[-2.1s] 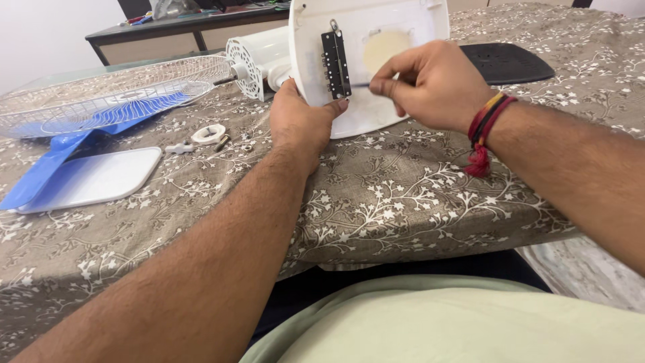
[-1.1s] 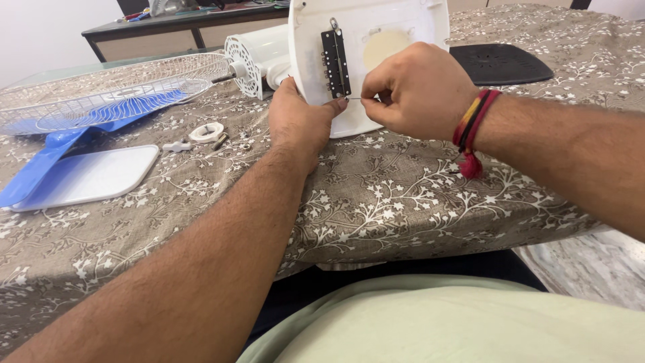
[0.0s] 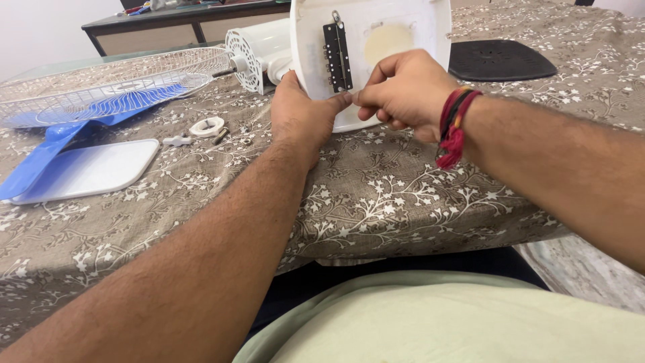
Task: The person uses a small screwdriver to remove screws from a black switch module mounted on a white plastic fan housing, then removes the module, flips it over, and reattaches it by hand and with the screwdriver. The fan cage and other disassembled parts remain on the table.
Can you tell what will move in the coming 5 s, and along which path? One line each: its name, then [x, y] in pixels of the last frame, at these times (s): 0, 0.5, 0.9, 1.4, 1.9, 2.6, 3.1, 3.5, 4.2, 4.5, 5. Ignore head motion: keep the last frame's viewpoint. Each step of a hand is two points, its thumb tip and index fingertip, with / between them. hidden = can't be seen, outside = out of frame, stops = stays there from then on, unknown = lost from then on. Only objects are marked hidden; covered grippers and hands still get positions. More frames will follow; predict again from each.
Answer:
small blue screwdriver: [361, 97] [365, 95] [366, 95] [365, 95] [365, 97] [363, 88] [379, 101] [370, 91] [363, 95] stops
left hand: [349, 97]/[323, 81] [344, 98]/[322, 83] [350, 97]/[322, 78] [339, 97]/[300, 26] [345, 106]/[349, 85] [338, 102]/[340, 95] [324, 100]/[301, 59] [326, 99]/[298, 81] [338, 98]/[308, 88] stops
right hand: [359, 97]/[365, 97] [358, 93]/[349, 96] [366, 91]/[360, 88] [364, 82]/[359, 91] [362, 84]/[357, 92] [354, 77]/[360, 81] [393, 99]/[391, 96] [381, 93]/[379, 92] [373, 97]/[374, 99] stops

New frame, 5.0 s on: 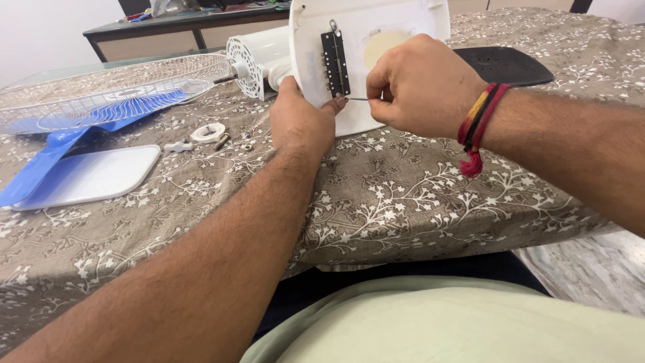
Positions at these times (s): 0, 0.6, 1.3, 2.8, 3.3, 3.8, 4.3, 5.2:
small blue screwdriver: [366, 100] [365, 106] [360, 97] [370, 99] [377, 86] [376, 95] [375, 96] [367, 93]
right hand: [378, 102]/[379, 104] [362, 101]/[351, 104] [371, 100]/[377, 101] [380, 99]/[373, 96] [383, 89]/[396, 91] [373, 97]/[380, 97] [375, 101]/[379, 101] [364, 88]/[367, 89]

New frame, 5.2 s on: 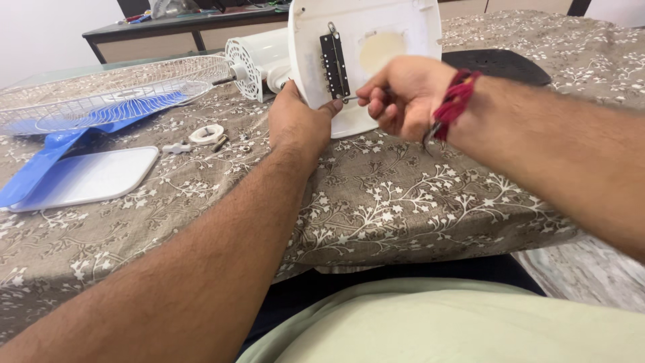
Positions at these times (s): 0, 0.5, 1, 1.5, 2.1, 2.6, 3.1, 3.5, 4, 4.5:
small blue screwdriver: [365, 97] [371, 86] [366, 96] [357, 97] [355, 99] [354, 97] [379, 107] [367, 100] [379, 70] [360, 56]
left hand: [339, 104]/[316, 91] [342, 103]/[317, 89] [341, 100]/[319, 88] [341, 101]/[319, 89] [345, 101]/[320, 96] [327, 113]/[321, 91] [325, 113]/[318, 90] [315, 91]/[304, 82] [316, 106]/[302, 86] [316, 103]/[297, 88]
right hand: [362, 92]/[365, 94] [369, 89]/[372, 88] [371, 100]/[373, 99] [364, 101]/[373, 105] [366, 102]/[372, 104] [355, 104]/[366, 112] [370, 93]/[363, 106] [376, 107]/[370, 102] [381, 77]/[371, 79] [361, 62]/[353, 64]

